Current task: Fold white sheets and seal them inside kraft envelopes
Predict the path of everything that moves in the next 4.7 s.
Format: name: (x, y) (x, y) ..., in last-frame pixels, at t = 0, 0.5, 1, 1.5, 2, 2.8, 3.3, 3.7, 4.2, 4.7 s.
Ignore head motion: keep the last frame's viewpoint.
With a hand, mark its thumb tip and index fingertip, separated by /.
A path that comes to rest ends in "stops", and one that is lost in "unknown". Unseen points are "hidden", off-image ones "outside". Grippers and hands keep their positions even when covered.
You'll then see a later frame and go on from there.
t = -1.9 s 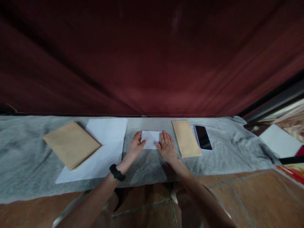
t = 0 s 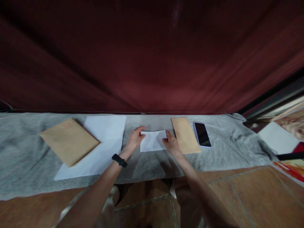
left hand: (145, 136)/(146, 130) (145, 136)/(149, 128) (148, 135)/(150, 128) (158, 144)/(154, 133) (153, 144)/(147, 133) (150, 144)/(146, 134) (146, 145)/(144, 134) (143, 144)/(143, 134) (158, 149)/(157, 137) (155, 149)/(155, 138)
right hand: (165, 139)/(164, 132) (151, 143)/(152, 134) (153, 143)/(156, 133) (156, 143)/(157, 133) (158, 142)/(163, 133) (152, 141)/(154, 132) (155, 141)/(158, 132) (159, 142)/(161, 132) (159, 142)/(162, 132) (157, 142)/(158, 133)

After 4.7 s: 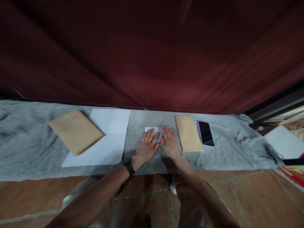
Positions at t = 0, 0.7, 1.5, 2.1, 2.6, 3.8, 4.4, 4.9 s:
left hand: (157, 144)/(158, 134) (158, 145)/(158, 134) (159, 146)/(158, 135) (153, 145)/(149, 132) (153, 144)/(148, 132) (155, 144)/(157, 134) (147, 137)/(147, 128) (148, 135)/(146, 128)
right hand: (160, 138)/(162, 129) (158, 142)/(159, 132) (163, 141)/(165, 131) (168, 137)/(170, 130) (170, 136)/(169, 136) (155, 141)/(157, 131) (159, 141)/(163, 131) (153, 145)/(157, 131)

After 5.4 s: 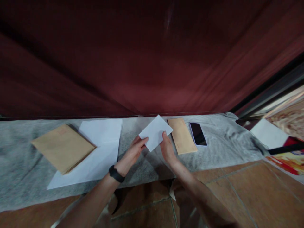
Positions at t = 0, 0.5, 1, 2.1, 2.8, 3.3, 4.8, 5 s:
folded white paper sheet: (156, 132) (150, 143) stops
left hand: (149, 139)/(148, 135) (140, 144)/(138, 132) (138, 147)/(137, 134) (158, 154)/(153, 141) (146, 157)/(152, 151) (150, 151)/(153, 141) (151, 154)/(150, 141) (149, 153)/(147, 141)
right hand: (164, 133)/(156, 132) (163, 140)/(162, 135) (161, 141)/(159, 134) (155, 149)/(153, 140) (163, 142)/(161, 139) (153, 142)/(151, 136) (156, 147)/(157, 136) (156, 147)/(159, 136)

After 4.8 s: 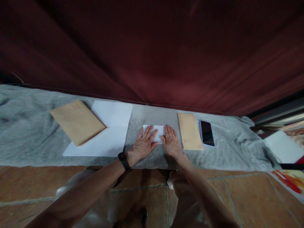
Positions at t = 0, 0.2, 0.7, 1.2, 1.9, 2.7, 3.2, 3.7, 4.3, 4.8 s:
folded white paper sheet: (156, 134) (156, 134) (156, 134) (155, 134) (160, 121) (158, 128) (161, 135) stops
left hand: (157, 143)/(157, 131) (155, 142)/(154, 130) (149, 138)/(148, 127) (147, 138)/(147, 127) (153, 129)/(154, 119) (147, 123)/(146, 121) (149, 134)/(150, 134) (149, 135)/(149, 131) (159, 134)/(158, 128) (159, 139)/(156, 128)
right hand: (162, 137)/(165, 128) (162, 137)/(166, 128) (164, 138)/(168, 128) (168, 134)/(168, 134) (172, 122)/(166, 123) (168, 129)/(168, 129) (168, 132)/(168, 131) (169, 130)/(170, 123) (157, 138)/(156, 129) (159, 139)/(159, 129)

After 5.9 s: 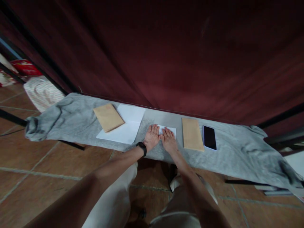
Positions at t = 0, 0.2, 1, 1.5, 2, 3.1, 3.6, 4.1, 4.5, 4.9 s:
kraft envelope with red print: (109, 117) (109, 117) (109, 117) (109, 117) (109, 117) (109, 117) (108, 117) (108, 117) (107, 118) (101, 109)
left hand: (160, 136)/(159, 127) (161, 136)/(159, 127) (157, 136)/(157, 128) (149, 134)/(151, 128) (112, 128)/(109, 128) (106, 125)/(101, 126) unknown

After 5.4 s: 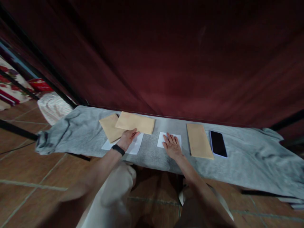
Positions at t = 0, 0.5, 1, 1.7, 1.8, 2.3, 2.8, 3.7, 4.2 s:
left hand: (137, 130)/(134, 129) (137, 132)/(135, 132) (169, 143)/(167, 136) (164, 144)/(164, 135) (164, 144)/(164, 135) (164, 144)/(165, 135) (164, 144)/(164, 135) (162, 147)/(164, 139) (161, 136)/(162, 137)
right hand: (164, 143)/(164, 136) (164, 143)/(164, 136) (166, 145)/(165, 136) (171, 145)/(174, 137) (172, 146)/(175, 138) (166, 146)/(167, 138) (170, 147)/(173, 138) (173, 150)/(171, 142) (177, 140)/(175, 139)

